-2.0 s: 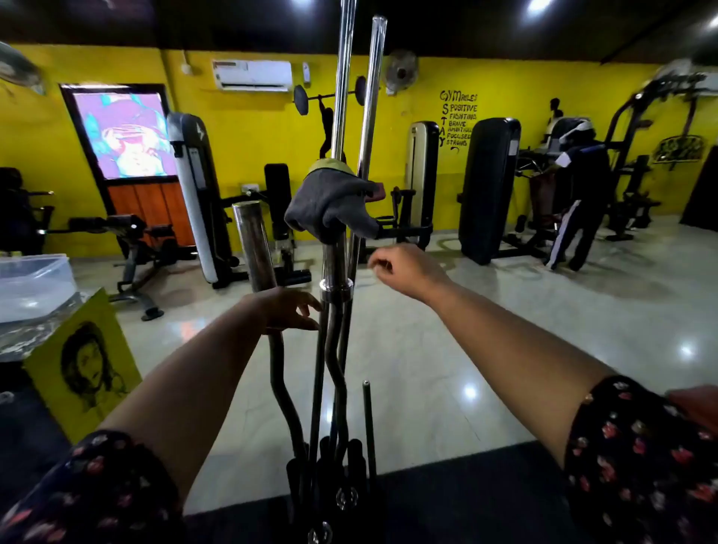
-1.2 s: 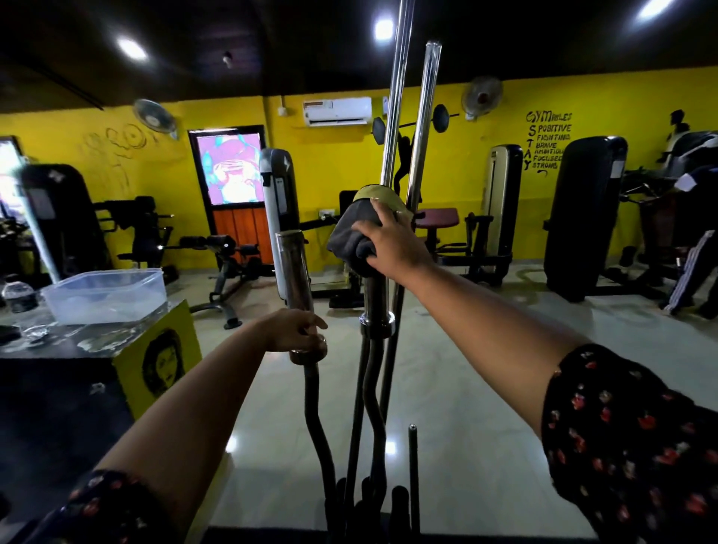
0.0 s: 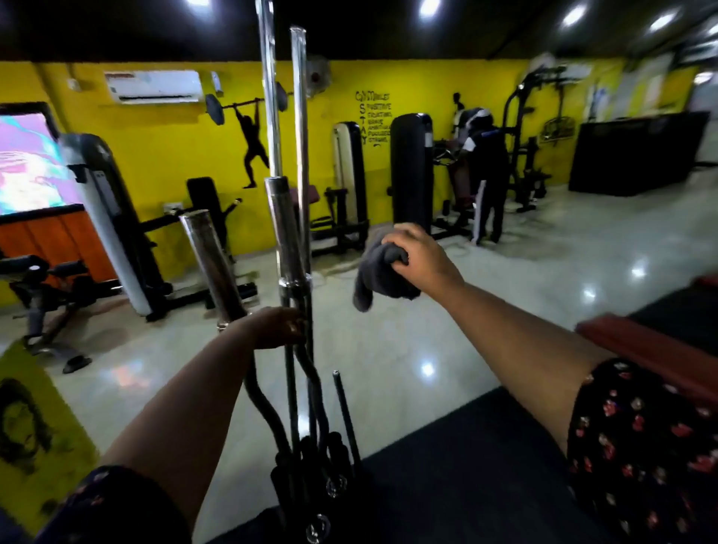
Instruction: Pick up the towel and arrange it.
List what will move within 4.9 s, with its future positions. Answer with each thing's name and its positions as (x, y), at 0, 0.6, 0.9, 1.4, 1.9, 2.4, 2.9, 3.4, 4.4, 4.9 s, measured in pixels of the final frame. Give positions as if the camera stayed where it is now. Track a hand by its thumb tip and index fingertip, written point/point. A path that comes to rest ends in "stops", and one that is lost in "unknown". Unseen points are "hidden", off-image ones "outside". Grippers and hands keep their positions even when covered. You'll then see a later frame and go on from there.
grey and yellow towel: (385, 275) (601, 397) outside outside outside outside outside outside outside outside
left hand: (303, 343)/(305, 324) (468, 363)/(468, 342) (605, 445)/(597, 412) outside outside outside outside outside outside outside
right hand: (396, 264)/(388, 243) (610, 365)/(581, 347) outside outside outside outside outside outside outside outside

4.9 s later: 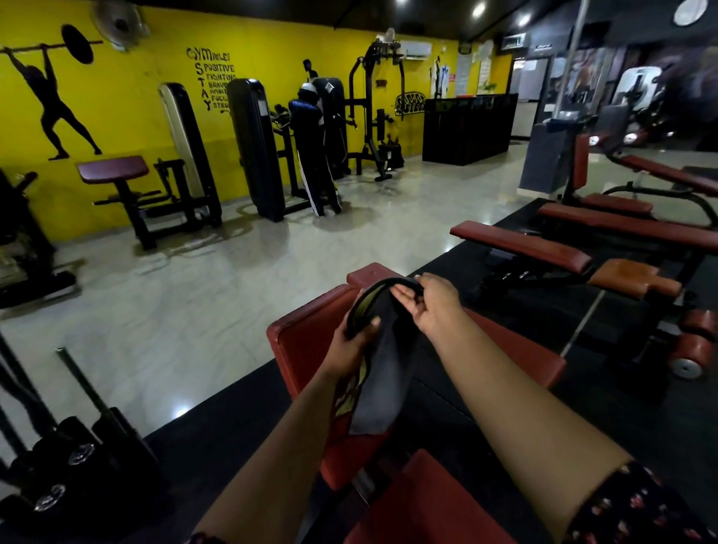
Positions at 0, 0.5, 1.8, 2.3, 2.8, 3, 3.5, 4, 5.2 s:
grey and yellow towel: (378, 361) (359, 421) (329, 411) (332, 378) (352, 389) (391, 407) (381, 333) (383, 354) (352, 389)
left hand: (378, 321)/(377, 314) (337, 326)/(351, 342) (329, 319)/(342, 312) (323, 302)/(329, 289) (332, 301)/(322, 271) (370, 345)/(363, 308) (366, 353)/(355, 305) (364, 348)/(369, 337) (352, 328)/(370, 338)
right hand: (414, 282)/(417, 273) (340, 344)/(339, 337) (347, 343)/(340, 321) (393, 336)/(401, 335) (385, 342)/(382, 335) (397, 324)/(402, 318) (399, 297)/(407, 282) (417, 290)/(421, 277) (351, 359)/(373, 339)

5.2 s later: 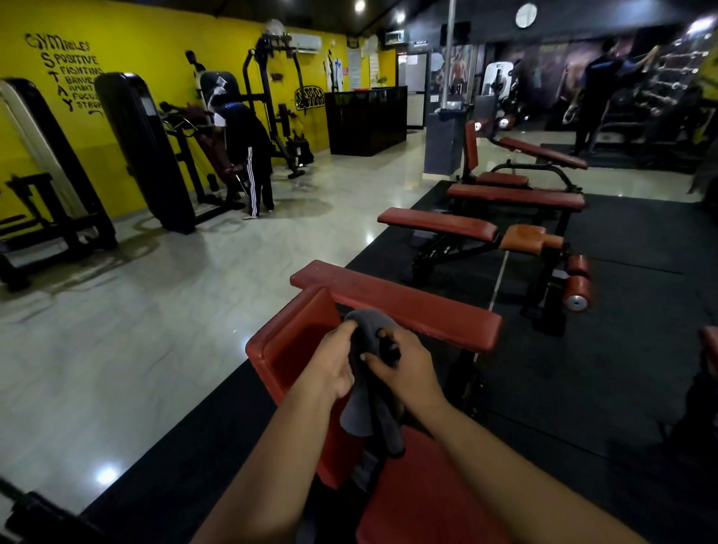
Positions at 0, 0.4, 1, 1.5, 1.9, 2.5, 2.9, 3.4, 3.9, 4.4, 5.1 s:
grey and yellow towel: (370, 381) (375, 383) (366, 358) (370, 355) (373, 347) (372, 346) (377, 343) (377, 326) (380, 340) (381, 332) (375, 335)
left hand: (356, 323)/(373, 329) (364, 323)/(383, 328) (357, 308)/(366, 308) (331, 297)/(351, 308) (316, 301)/(338, 311) (343, 319)/(342, 307) (343, 319)/(341, 306) (314, 314)/(336, 310) (345, 326)/(349, 323) (348, 327)/(350, 318) (324, 309)/(333, 301)
right hand: (365, 353)/(379, 329) (379, 323)/(380, 319) (393, 335)/(393, 293) (443, 307)/(401, 330) (399, 312)/(391, 303) (409, 321)/(402, 331) (451, 299)/(411, 321) (402, 323)/(398, 318) (416, 326)/(415, 316) (417, 315)/(413, 302) (428, 328)/(422, 316)

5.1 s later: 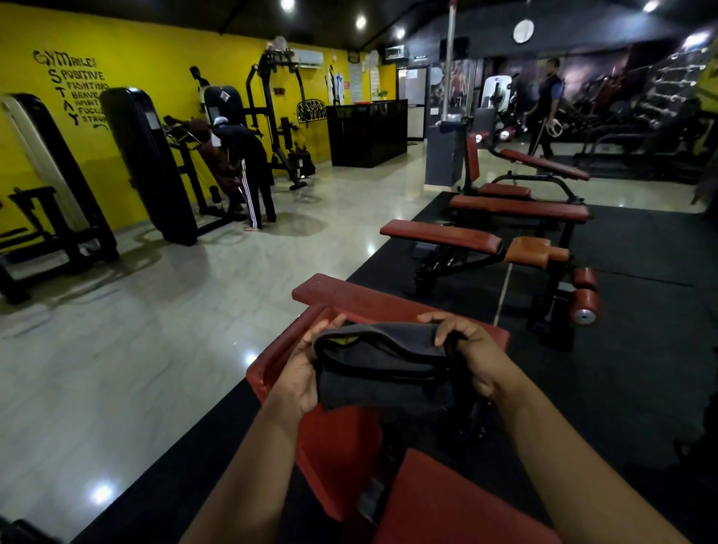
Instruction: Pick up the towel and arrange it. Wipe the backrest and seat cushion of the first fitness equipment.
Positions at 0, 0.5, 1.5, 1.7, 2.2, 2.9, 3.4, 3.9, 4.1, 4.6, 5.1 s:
grey and yellow towel: (385, 365) (391, 356) (380, 350) (363, 355) (386, 385) (421, 422) (382, 429) (311, 402) (282, 406) (273, 405) (300, 380)
left hand: (330, 336)/(339, 327) (344, 343)/(358, 347) (340, 320)/(361, 343) (339, 321)/(362, 336) (388, 339)/(391, 344) (405, 362)/(407, 358) (329, 375)/(333, 362) (260, 357)/(270, 342) (266, 355)/(277, 342) (283, 349)/(294, 333) (282, 347)/(296, 329)
right hand: (442, 356)/(436, 345) (454, 338)/(436, 336) (400, 370)/(383, 342) (385, 405)/(359, 388) (405, 338)/(410, 315) (400, 402)/(406, 346) (362, 400)/(366, 352) (289, 376)/(310, 338) (266, 409)/(278, 363) (262, 402)/(291, 378) (309, 354)/(325, 340)

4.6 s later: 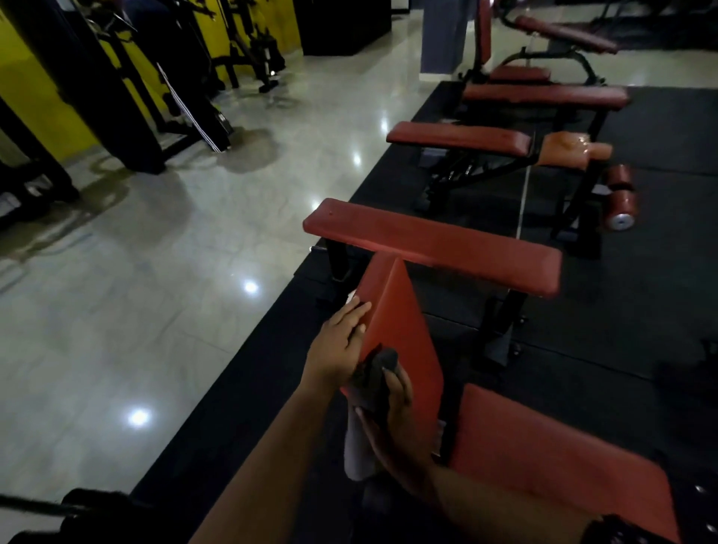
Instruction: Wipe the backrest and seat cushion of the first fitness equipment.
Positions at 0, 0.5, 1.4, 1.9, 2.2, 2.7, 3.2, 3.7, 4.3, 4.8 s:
grey and yellow towel: (368, 404) (386, 360) (414, 316) (397, 419) (409, 396) (421, 340) (420, 320) (412, 426) (412, 426) (432, 326)
left hand: (359, 326)/(368, 302) (360, 325)/(368, 296) (374, 318)/(374, 292) (377, 322)/(376, 287) (400, 308)/(402, 274) (395, 305)/(401, 283) (394, 306)/(399, 290) (399, 311)/(405, 296) (413, 329)/(414, 297) (412, 331)/(423, 298)
right hand: (355, 402)/(380, 364) (390, 326)/(403, 303) (406, 300)/(426, 269) (397, 444)/(386, 390) (397, 408)/(401, 359) (416, 314)/(420, 288) (407, 318)/(428, 286) (411, 441)/(407, 383) (403, 424)/(420, 388) (426, 312)/(435, 294)

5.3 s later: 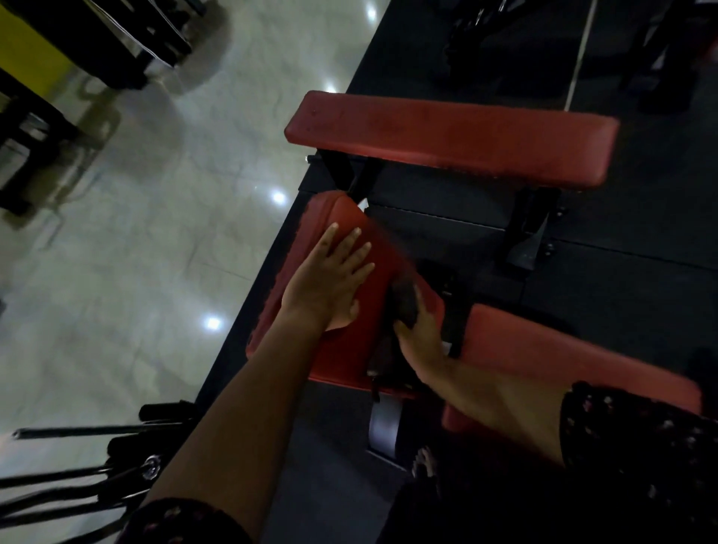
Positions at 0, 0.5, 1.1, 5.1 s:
grey and yellow towel: (396, 331) (412, 410) (422, 299) (453, 349)
left hand: (365, 293)/(377, 250) (381, 300)/(393, 264) (380, 301)/(392, 261) (399, 305)/(418, 276)
right hand: (387, 327)/(406, 293) (406, 398)/(405, 377) (418, 290)/(431, 263) (456, 313)/(460, 312)

